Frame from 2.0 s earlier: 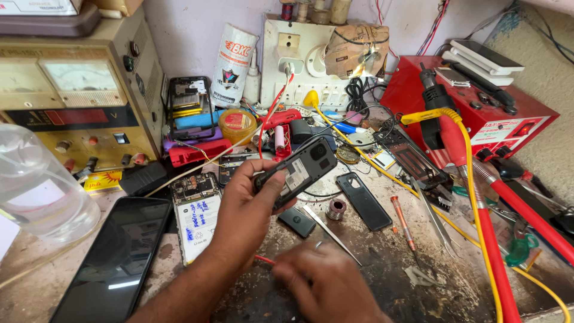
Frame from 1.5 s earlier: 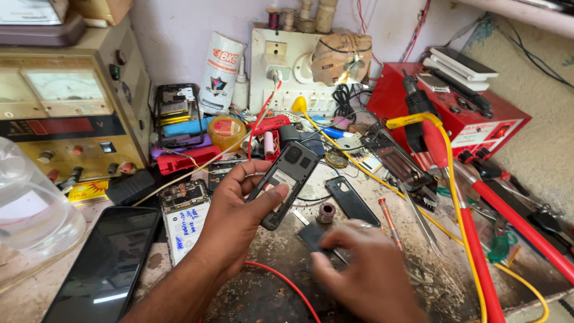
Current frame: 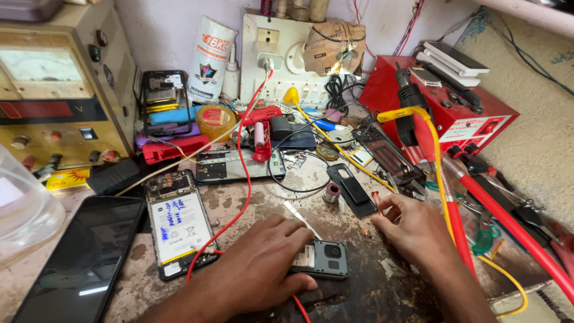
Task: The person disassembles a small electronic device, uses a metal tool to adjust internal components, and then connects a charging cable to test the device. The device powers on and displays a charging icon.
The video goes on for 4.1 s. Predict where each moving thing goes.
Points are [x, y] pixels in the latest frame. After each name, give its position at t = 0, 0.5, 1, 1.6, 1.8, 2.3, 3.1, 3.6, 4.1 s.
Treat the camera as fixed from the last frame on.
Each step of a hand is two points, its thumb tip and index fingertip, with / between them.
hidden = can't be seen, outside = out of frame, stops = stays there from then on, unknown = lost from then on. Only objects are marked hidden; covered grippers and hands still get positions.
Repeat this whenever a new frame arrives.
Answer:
small dark phone with open back: [309, 258] [310, 262] [306, 250] [305, 239] [301, 238] [303, 239] [303, 238] [292, 246] [297, 244]
orange precision screwdriver: [380, 206] [331, 179] [322, 178] [337, 174] [353, 175] [361, 192] [351, 198] [347, 207] [347, 202]
left hand: [312, 289]/[310, 240] [313, 293]/[313, 238] [310, 286]/[288, 243] [314, 269]/[299, 222] [310, 267]/[299, 217] [304, 267]/[297, 218] [304, 266]/[297, 218] [289, 270]/[292, 226] [297, 268]/[294, 225]
right hand: [373, 218]/[382, 210] [328, 191]/[346, 151] [316, 192]/[339, 155] [328, 187]/[360, 149] [344, 190]/[382, 147] [355, 203]/[388, 161] [346, 216]/[365, 176] [345, 224]/[365, 182] [344, 216]/[365, 175]

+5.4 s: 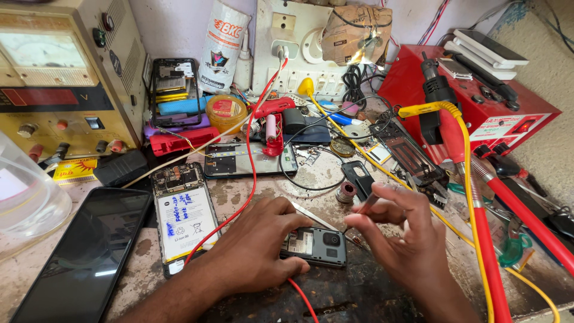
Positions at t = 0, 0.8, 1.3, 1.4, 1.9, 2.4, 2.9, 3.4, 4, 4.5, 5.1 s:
small dark phone with open back: [308, 245] [307, 246] [306, 246] [306, 246] [307, 247] [306, 247] [306, 245] [302, 245] [301, 240] [300, 236] [300, 235]
orange precision screwdriver: [363, 208] [363, 205] [361, 206] [360, 207] [361, 208] [360, 208] [359, 207] [326, 174] [342, 170] [374, 206] [370, 210]
left hand: [304, 272]/[311, 223] [305, 273]/[306, 226] [303, 277]/[308, 224] [306, 276]/[309, 224] [304, 279]/[308, 226] [305, 279]/[308, 226] [305, 274]/[307, 228] [303, 274]/[305, 225] [303, 269]/[302, 220] stops
right hand: [353, 218]/[381, 184] [352, 221]/[383, 185] [352, 227]/[377, 184] [353, 227]/[373, 185] [355, 228]/[380, 185] [350, 227]/[377, 184] [350, 225]/[375, 180] [317, 186]/[339, 146] [329, 183]/[360, 140] [363, 219]/[405, 169] [359, 224]/[396, 175]

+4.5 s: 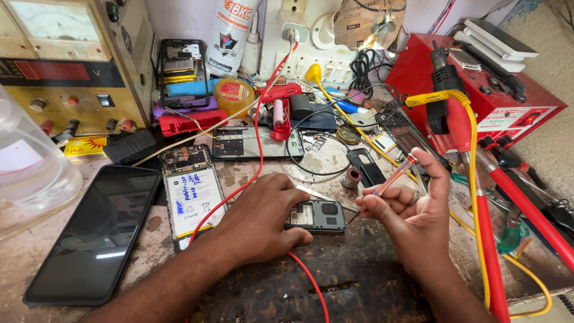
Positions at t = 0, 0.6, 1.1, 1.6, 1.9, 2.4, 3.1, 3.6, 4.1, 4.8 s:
orange precision screwdriver: [381, 189] [377, 193] [364, 208] [364, 203] [365, 204] [364, 203] [363, 205] [376, 163] [320, 151] [322, 151]
left hand: [308, 242]/[306, 197] [308, 242]/[307, 198] [307, 244]/[307, 197] [308, 243]/[307, 196] [307, 242]/[307, 194] [305, 243]/[305, 197] [308, 244]/[303, 199] [294, 249]/[292, 180] [277, 250]/[265, 204] [280, 252]/[269, 202]
right hand: [370, 202]/[414, 155] [365, 206]/[404, 160] [358, 216]/[384, 188] [353, 216]/[385, 181] [349, 220]/[388, 180] [357, 221]/[386, 180] [356, 223]/[380, 183] [358, 180]/[400, 136] [312, 164]/[336, 123] [310, 167]/[341, 120]

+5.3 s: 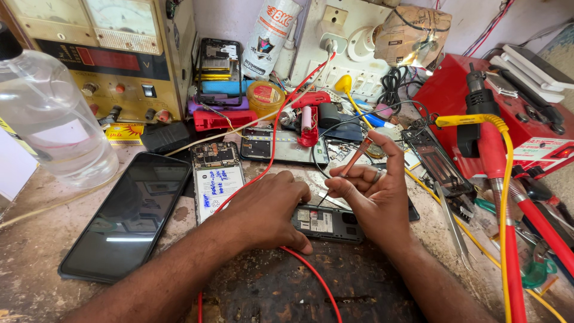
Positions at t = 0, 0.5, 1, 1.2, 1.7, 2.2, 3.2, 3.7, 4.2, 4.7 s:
small dark phone with open back: [325, 223] [325, 223] [326, 222] [326, 223] [326, 223] [327, 226] [328, 226] [328, 225] [332, 231] [340, 229]
orange precision screwdriver: [346, 170] [346, 171] [336, 174] [330, 181] [337, 177] [335, 177] [337, 180] [334, 181] [366, 162] [357, 165]
left hand: [307, 257]/[302, 205] [306, 256]/[302, 204] [308, 255]/[304, 205] [311, 253]/[308, 204] [309, 253]/[307, 204] [310, 255]/[298, 196] [311, 255]/[314, 204] [308, 255]/[308, 204] [302, 253]/[311, 208] [309, 254]/[304, 205]
right hand: [336, 183]/[370, 136] [335, 185]/[367, 137] [332, 193]/[352, 146] [333, 192]/[344, 154] [334, 182]/[358, 148] [329, 189]/[351, 149] [330, 200]/[353, 155] [324, 200]/[350, 154] [353, 179]/[390, 138] [346, 179]/[373, 141]

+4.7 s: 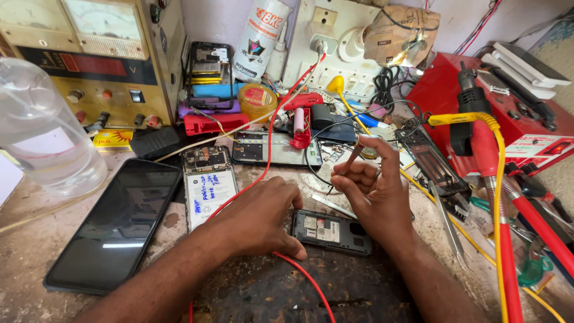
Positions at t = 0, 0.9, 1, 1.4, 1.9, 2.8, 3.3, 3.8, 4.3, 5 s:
small dark phone with open back: [331, 232] [334, 235] [333, 235] [333, 235] [332, 238] [336, 239] [337, 238] [338, 237] stops
orange precision screwdriver: [347, 166] [332, 172] [331, 172] [324, 177] [312, 182] [329, 182] [328, 181] [324, 180] [321, 185] [349, 166]
right hand: [336, 181]/[362, 141] [324, 185]/[356, 137] [324, 186]/[354, 138] [317, 193]/[344, 144] [308, 196]/[321, 155] [318, 192]/[350, 154] [321, 197]/[350, 157] [315, 198]/[341, 158] [311, 201]/[338, 157] [339, 174]/[367, 144]

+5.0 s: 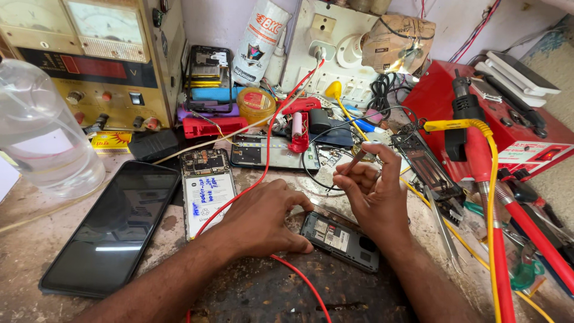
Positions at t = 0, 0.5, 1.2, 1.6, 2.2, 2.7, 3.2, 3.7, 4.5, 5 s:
orange precision screwdriver: [348, 170] [354, 167] [327, 188] [325, 189] [318, 206] [319, 203] [318, 205] [317, 205] [323, 206] [317, 211]
right hand: [338, 178]/[365, 148] [342, 178]/[379, 139] [321, 206]/[343, 156] [318, 210]/[340, 157] [316, 217]/[334, 187] [312, 213]/[335, 179] [315, 219]/[335, 181] [310, 220]/[332, 180] [322, 218]/[339, 182] [314, 229]/[330, 190]

